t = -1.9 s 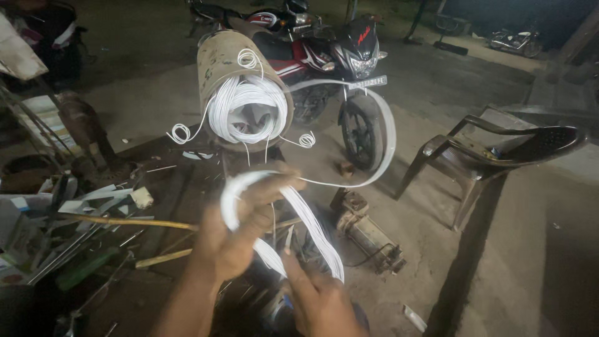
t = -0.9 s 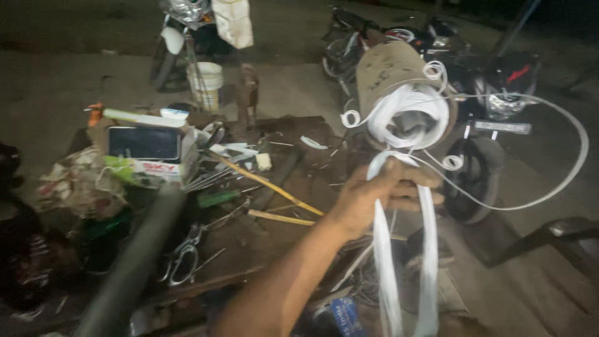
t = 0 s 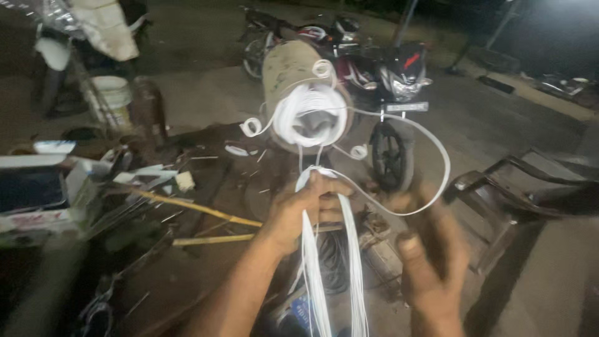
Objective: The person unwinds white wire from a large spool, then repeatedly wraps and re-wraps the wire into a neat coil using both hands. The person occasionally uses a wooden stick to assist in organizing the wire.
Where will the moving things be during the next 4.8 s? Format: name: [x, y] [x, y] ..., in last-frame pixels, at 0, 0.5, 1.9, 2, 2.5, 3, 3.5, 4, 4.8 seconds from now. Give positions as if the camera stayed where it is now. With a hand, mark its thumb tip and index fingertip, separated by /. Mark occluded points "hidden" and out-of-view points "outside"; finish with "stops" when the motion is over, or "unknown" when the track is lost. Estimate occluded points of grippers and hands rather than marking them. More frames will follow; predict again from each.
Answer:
long coil of white wire: [329, 253] [332, 224] [324, 230] [327, 232] [322, 236] [335, 215] [309, 206] [323, 197] [322, 189]
left hand: [314, 174]/[342, 187] [309, 151]/[348, 170] [284, 147]/[325, 152] [281, 145]/[326, 158] [283, 140]/[318, 161] [283, 160]/[289, 136] [303, 149]/[300, 128] [283, 146]/[293, 119] [291, 137]/[291, 128]
right hand: [401, 234]/[414, 184] [304, 301]/[295, 279] [335, 224]/[337, 216] [335, 220]/[337, 214] [326, 234]/[326, 222] [331, 163]/[334, 151] [331, 152]/[332, 132] [343, 154]/[342, 134] [338, 147]/[329, 111]

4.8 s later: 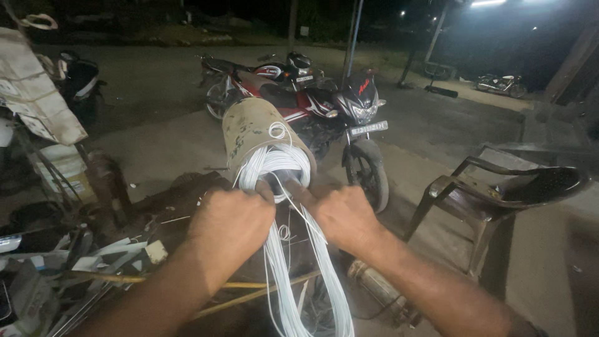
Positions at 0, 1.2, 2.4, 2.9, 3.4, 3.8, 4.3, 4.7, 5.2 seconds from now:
long coil of white wire: [299, 260] [288, 266] [279, 261] [282, 265] [283, 265] [277, 255] [275, 257] [285, 254] [284, 250]
left hand: [257, 211]/[256, 200] [251, 233]/[243, 238] [242, 221]/[249, 188] [248, 234]/[259, 193] [254, 215]/[247, 195] [252, 208]/[243, 210] [249, 204]/[240, 208] [243, 210]/[240, 203] [238, 209]/[237, 208]
right hand: [308, 211]/[293, 176] [312, 209]/[306, 179] [311, 210]/[301, 179] [318, 223]/[308, 184] [316, 215]/[301, 173] [306, 209]/[298, 184] [305, 217]/[293, 176] [301, 213]/[289, 178] [302, 209]/[310, 204]

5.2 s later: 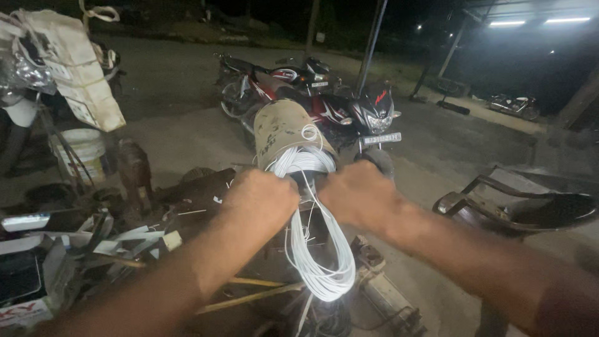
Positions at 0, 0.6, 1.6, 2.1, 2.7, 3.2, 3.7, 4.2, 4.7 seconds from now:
long coil of white wire: [318, 245] [304, 250] [304, 241] [309, 240] [312, 235] [304, 239] [308, 230] [298, 227] [302, 230]
left hand: [278, 203]/[277, 202] [279, 216]/[276, 216] [286, 200]/[276, 196] [290, 218]/[281, 199] [280, 206]/[276, 181] [271, 216]/[276, 184] [274, 212]/[272, 205] [268, 214]/[264, 202] [288, 200]/[271, 208]
right hand: [338, 208]/[345, 205] [344, 220]/[333, 182] [340, 214]/[333, 191] [338, 213]/[328, 176] [333, 203]/[331, 189] [336, 222]/[318, 185] [339, 216]/[344, 214] [338, 213]/[325, 178] [333, 218]/[327, 208]

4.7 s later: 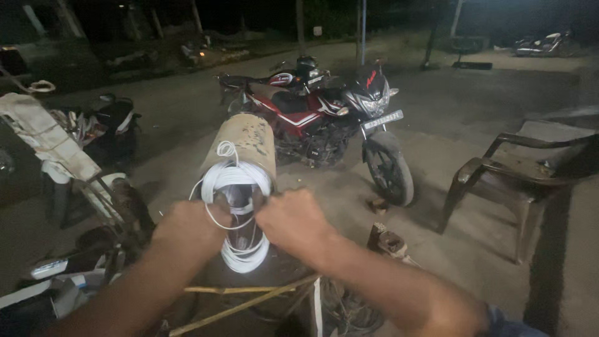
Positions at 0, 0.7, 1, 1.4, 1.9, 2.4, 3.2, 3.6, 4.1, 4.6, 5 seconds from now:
long coil of white wire: [244, 239] [237, 233] [237, 238] [237, 228] [227, 233] [238, 233] hidden hidden [204, 226] [211, 224] [214, 219]
left hand: [221, 212]/[212, 223] [202, 229]/[203, 219] [209, 219]/[210, 202] [198, 230]/[202, 210] [191, 230]/[193, 210] [196, 231]/[200, 204] unknown
right hand: [274, 221]/[270, 211] [278, 229]/[260, 193] [275, 227]/[255, 193] [268, 213]/[246, 184] [252, 226]/[230, 193] [266, 215]/[255, 191] [235, 238]/[246, 236] [225, 242]/[234, 240] [225, 233]/[213, 202] [245, 230]/[211, 203] [255, 219]/[246, 200]

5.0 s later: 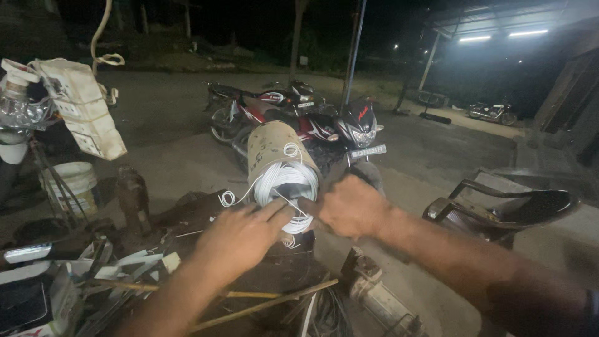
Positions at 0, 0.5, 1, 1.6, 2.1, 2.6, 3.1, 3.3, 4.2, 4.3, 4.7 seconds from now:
long coil of white wire: [297, 216] [300, 211] [290, 217] [289, 217] [290, 214] [302, 207] [306, 208] [309, 207] [316, 208] stops
left hand: [279, 234]/[289, 206] [275, 217]/[279, 204] [271, 201]/[238, 158] [282, 202]/[250, 173] [276, 197]/[251, 176] [285, 212]/[264, 171] [326, 151]/[324, 146] [331, 151]/[328, 146] [334, 164]/[325, 160] [335, 164]/[325, 161] [344, 169]/[329, 163]
right hand: [331, 221]/[319, 204] [325, 209]/[310, 190] [295, 234]/[300, 211] [298, 231]/[303, 211] [297, 224]/[302, 206] [311, 222]/[309, 199] [342, 214]/[334, 205] [338, 209]/[326, 192] [338, 224]/[324, 195] [326, 232]/[322, 200] [333, 224]/[322, 198]

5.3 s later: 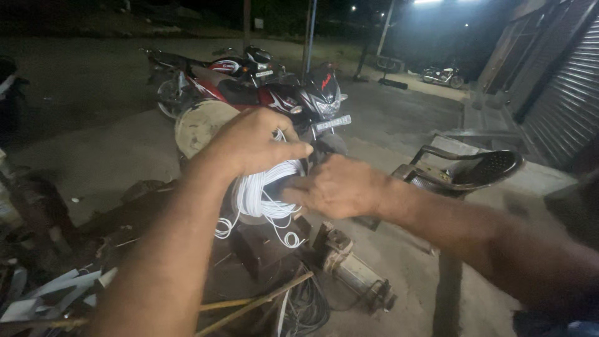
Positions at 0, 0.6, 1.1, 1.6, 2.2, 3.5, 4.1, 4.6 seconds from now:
long coil of white wire: [276, 206] [273, 207] [273, 206] [270, 207] [260, 204] [275, 206] stops
left hand: [304, 155]/[292, 146] [296, 157]/[288, 145] [299, 160]/[290, 147] [301, 158]/[290, 145] [297, 152]/[285, 140] [249, 185]/[231, 140] [215, 240]/[167, 202] [228, 226]/[163, 184]
right hand: [308, 202]/[295, 193] [310, 209]/[289, 192] [310, 202]/[291, 190] [305, 213]/[283, 184] [286, 220]/[274, 187] [324, 302]/[322, 287] [268, 226]/[267, 195] [267, 233]/[269, 192]

